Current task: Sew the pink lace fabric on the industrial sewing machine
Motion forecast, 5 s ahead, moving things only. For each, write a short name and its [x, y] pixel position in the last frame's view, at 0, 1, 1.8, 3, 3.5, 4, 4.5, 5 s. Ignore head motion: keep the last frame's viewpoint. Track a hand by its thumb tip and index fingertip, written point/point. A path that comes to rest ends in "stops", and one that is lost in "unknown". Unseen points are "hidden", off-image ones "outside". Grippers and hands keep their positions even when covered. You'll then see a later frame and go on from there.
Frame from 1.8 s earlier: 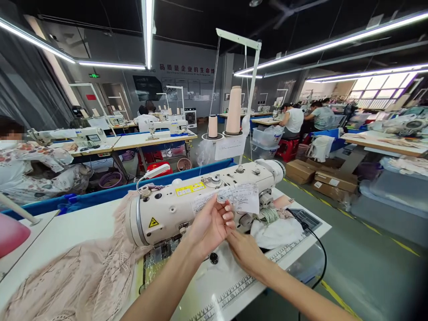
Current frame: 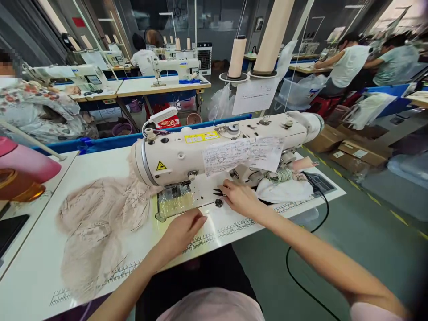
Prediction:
bobbin with pale thread: hidden hidden [186, 230] [183, 235] [177, 244] [168, 255] [173, 253] [172, 252]
metal bobbin case: [219, 202] [214, 203] [208, 199] hidden hidden [175, 254] [174, 255] [170, 257]
left hand: [205, 217]/[201, 226] [191, 229]/[187, 229] [187, 240]/[181, 233] [183, 264]/[186, 238] [173, 272]/[179, 264] [172, 256]/[169, 246] [175, 253]/[180, 240] [187, 261]/[186, 256]
right hand: [224, 195]/[222, 191] [220, 205]/[217, 200] [217, 201]/[213, 195] [195, 225]/[191, 215] [188, 240]/[180, 237] [178, 269]/[175, 256] [183, 248]/[184, 254] [170, 245]/[174, 251]

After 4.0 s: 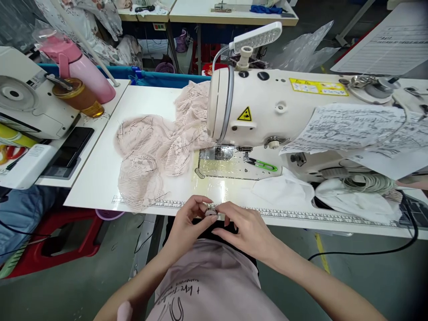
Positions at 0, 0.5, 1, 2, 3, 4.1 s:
bobbin with pale thread: [211, 212] [216, 212] [215, 212] [212, 210] [218, 221] hidden
metal bobbin case: [221, 216] [223, 218] [220, 217] [212, 210] [219, 222] [220, 205]
left hand: [215, 215]/[211, 204] [221, 215]/[222, 204] [229, 226]/[227, 220] [216, 210]/[214, 205] [223, 223]/[218, 216] [219, 210]/[223, 198]
right hand: [216, 227]/[215, 215] [228, 213]/[226, 218] [215, 205]/[216, 211] [234, 205]/[239, 212] [232, 211]/[230, 204] [234, 207]/[233, 213]

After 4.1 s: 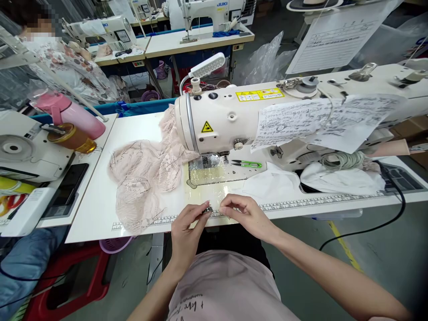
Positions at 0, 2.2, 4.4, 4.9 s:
white cloth: [273, 185] [273, 185] [276, 177] [287, 182]

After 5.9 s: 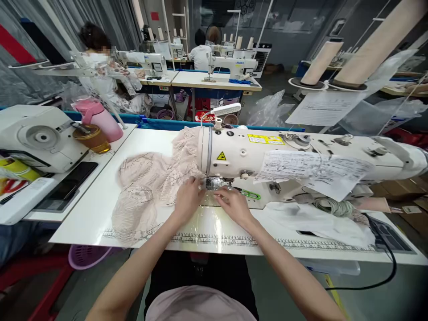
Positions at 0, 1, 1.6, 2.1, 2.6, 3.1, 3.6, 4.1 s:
left hand: [203, 189]/[203, 186] [203, 184]/[203, 187] [211, 188]/[209, 193] [226, 207]/[219, 212] [228, 212]/[219, 216] [227, 209]/[218, 215] [210, 188]/[210, 186] [203, 182]/[204, 183]
right hand: [217, 195]/[213, 195] [218, 185]/[215, 183] [217, 178]/[218, 184] [216, 180]/[220, 186] unknown

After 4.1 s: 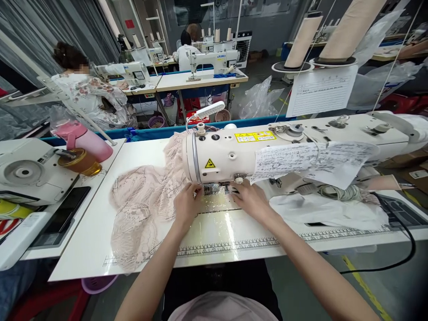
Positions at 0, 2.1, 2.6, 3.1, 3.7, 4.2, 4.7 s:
pink lace garment: [150, 196] hidden [150, 187] stops

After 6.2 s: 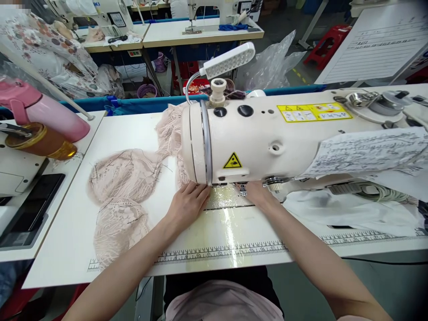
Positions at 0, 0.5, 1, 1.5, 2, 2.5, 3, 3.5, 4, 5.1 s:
pink lace garment: [139, 177] [137, 176] [137, 177] [136, 177] [134, 177] [134, 176] [127, 191] [146, 190] [156, 179] [152, 176]
left hand: [209, 195]/[213, 186] [209, 195]/[212, 186] [209, 195]/[211, 185] [209, 194]/[211, 185] [208, 191]/[209, 184] [201, 188]/[203, 179] [130, 197]/[136, 190] [196, 261]/[204, 244] [207, 210]/[215, 194] [201, 193]/[204, 192]
right hand: [235, 183]/[237, 183] [237, 182]/[238, 177] [238, 180]/[238, 175] [239, 179]/[237, 175] [238, 177]/[240, 172] [241, 173]/[244, 172] [253, 200]/[245, 191] [230, 222]/[213, 217] [227, 203]/[217, 205] [230, 197]/[213, 189]

